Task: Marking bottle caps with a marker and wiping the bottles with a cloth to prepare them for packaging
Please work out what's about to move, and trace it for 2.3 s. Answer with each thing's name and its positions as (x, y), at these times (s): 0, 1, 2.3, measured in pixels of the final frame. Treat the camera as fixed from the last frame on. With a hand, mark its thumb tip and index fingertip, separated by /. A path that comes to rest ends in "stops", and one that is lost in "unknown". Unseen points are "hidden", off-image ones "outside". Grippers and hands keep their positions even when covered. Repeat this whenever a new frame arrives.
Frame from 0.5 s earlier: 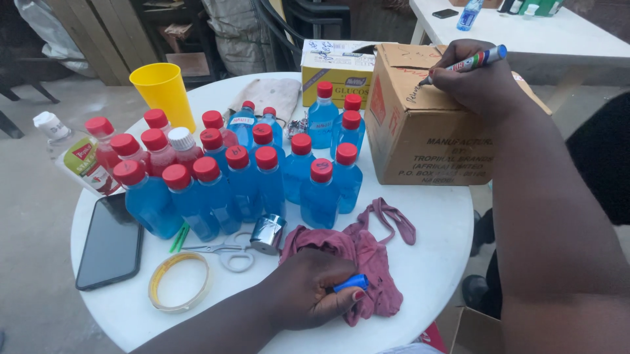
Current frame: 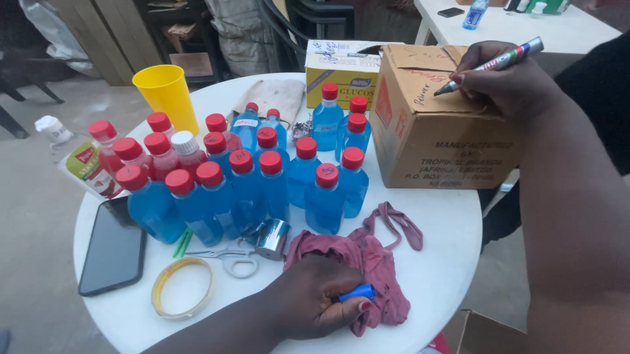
silver marker pen: (492, 65) (502, 58) (419, 256)
blue marker cap: (358, 293) (360, 294) (347, 269)
left hand: (368, 301)/(351, 307) (370, 302)/(353, 306) (358, 282)/(347, 276)
right hand: (454, 78)/(462, 79) (466, 62)/(472, 66) (400, 245)/(392, 256)

